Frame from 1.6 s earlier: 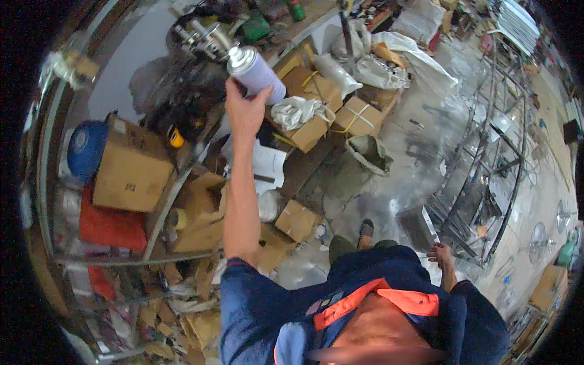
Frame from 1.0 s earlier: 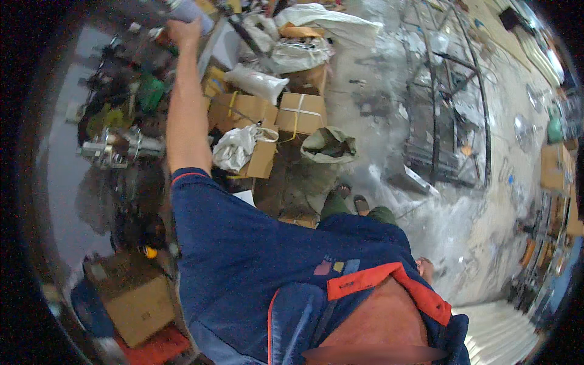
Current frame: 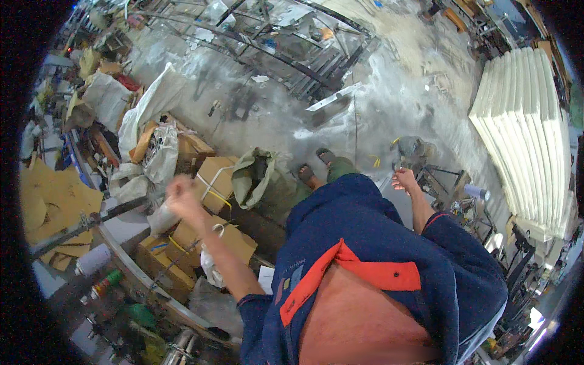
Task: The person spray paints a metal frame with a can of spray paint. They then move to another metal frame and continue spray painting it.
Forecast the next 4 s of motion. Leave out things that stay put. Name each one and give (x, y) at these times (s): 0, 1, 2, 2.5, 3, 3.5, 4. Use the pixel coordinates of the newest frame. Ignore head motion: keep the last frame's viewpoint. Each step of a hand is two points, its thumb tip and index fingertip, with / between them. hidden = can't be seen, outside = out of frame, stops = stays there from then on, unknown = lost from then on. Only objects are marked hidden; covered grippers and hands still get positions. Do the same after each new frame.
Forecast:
flat metal scraper blade: hidden hidden (294, 50) (294, 52) (273, 35) (278, 53) (302, 109)
left hand: (180, 184)/(181, 187) (258, 170)/(256, 167) (241, 96)/(235, 93) (240, 87)/(234, 85) (241, 104)/(234, 103) (263, 68)/(266, 73) (302, 115)/(296, 123)
right hand: (393, 174)/(392, 171) (381, 173)/(379, 172) (293, 60)/(295, 60) (293, 59)/(296, 60) (269, 43)/(272, 45) (276, 65)/(279, 65) (301, 127)/(308, 117)

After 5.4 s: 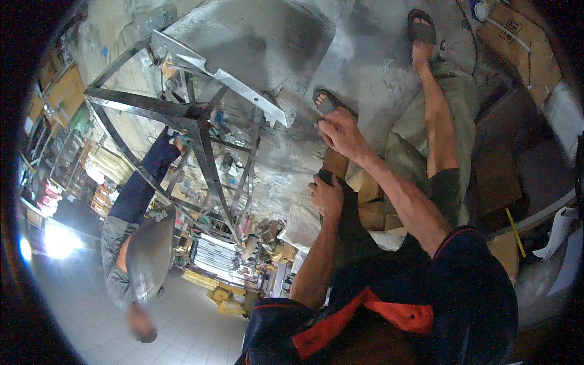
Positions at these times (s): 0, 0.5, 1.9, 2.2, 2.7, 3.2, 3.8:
flat metal scraper blade: (301, 107) (308, 129) (306, 130) (312, 118) (305, 133) (305, 137) (294, 108)

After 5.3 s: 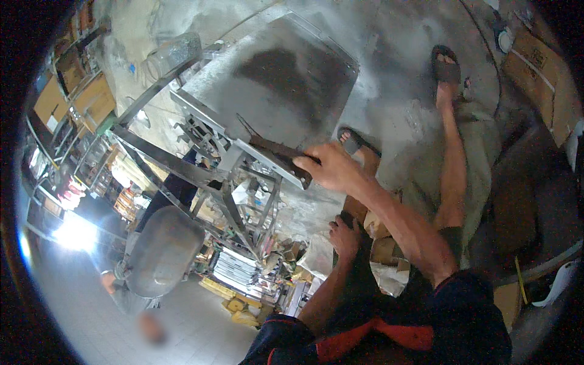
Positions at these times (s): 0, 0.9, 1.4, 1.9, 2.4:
flat metal scraper blade: (279, 151) (242, 80) (232, 88) (254, 42) (254, 37)
right hand: (291, 153)/(298, 154) (257, 91)/(253, 79) (259, 87)/(252, 76) (273, 38)/(265, 33) (265, 34)/(261, 30)

